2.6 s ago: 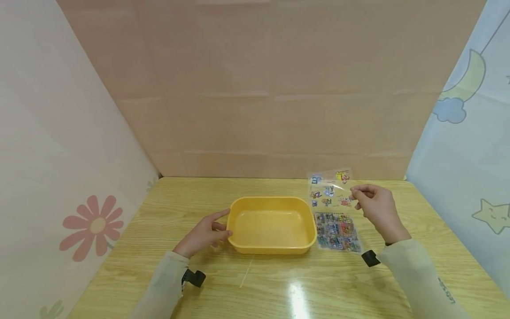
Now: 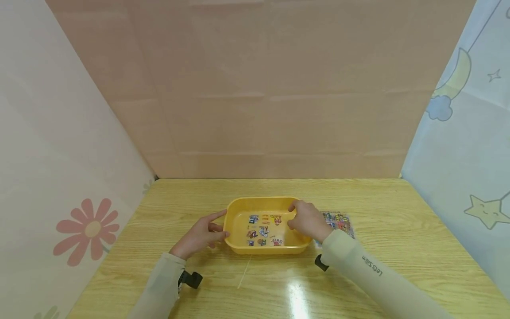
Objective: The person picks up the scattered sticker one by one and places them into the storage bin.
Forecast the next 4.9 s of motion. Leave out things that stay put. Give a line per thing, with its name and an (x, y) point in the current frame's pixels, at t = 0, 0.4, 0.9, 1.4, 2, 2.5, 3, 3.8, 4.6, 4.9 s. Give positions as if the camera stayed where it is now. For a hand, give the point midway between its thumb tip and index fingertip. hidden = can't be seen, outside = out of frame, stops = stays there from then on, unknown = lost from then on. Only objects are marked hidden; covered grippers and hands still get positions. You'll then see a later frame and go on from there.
right hand: (294, 220) (295, 218) (320, 210) (342, 222) (347, 228) (347, 229) (346, 229) (354, 226) (361, 224) (362, 221)

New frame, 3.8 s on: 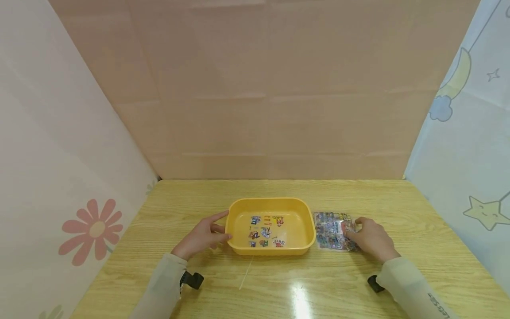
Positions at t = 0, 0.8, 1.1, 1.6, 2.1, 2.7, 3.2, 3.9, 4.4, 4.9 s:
clear cartoon sticker sheet: (335, 229) (335, 226) (336, 223) (336, 215) (333, 204) (334, 198) (322, 197) (299, 203) (283, 212) (272, 221)
right hand: (356, 228) (363, 225) (364, 222) (365, 215) (362, 205) (362, 200) (350, 198) (326, 200) (307, 208) (292, 214)

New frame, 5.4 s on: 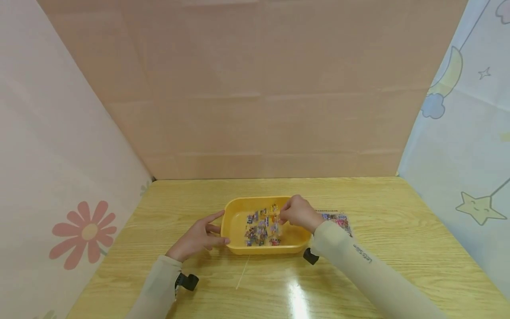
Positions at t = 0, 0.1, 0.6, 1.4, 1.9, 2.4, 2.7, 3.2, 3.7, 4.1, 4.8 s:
right hand: (283, 220) (285, 223) (287, 228) (289, 229) (299, 214) (327, 213) (339, 218) (347, 223) (346, 223) (346, 224) (352, 221)

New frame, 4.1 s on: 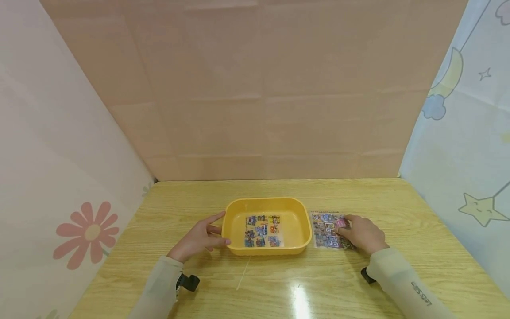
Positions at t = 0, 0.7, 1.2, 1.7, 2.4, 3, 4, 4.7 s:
clear cartoon sticker sheet: (331, 229) (332, 229) (332, 229) (330, 227) (330, 223) (332, 217) (327, 212) (304, 208)
right hand: (347, 225) (353, 222) (354, 224) (353, 223) (357, 221) (360, 215) (351, 207) (327, 203)

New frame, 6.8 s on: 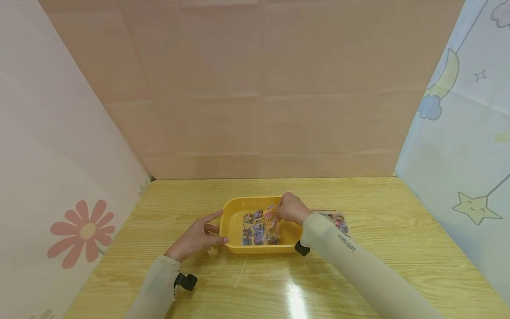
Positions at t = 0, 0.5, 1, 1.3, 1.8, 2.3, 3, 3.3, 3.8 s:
right hand: (284, 220) (285, 222) (285, 221) (287, 220) (285, 210) (311, 204) (339, 217) (344, 220) (345, 222)

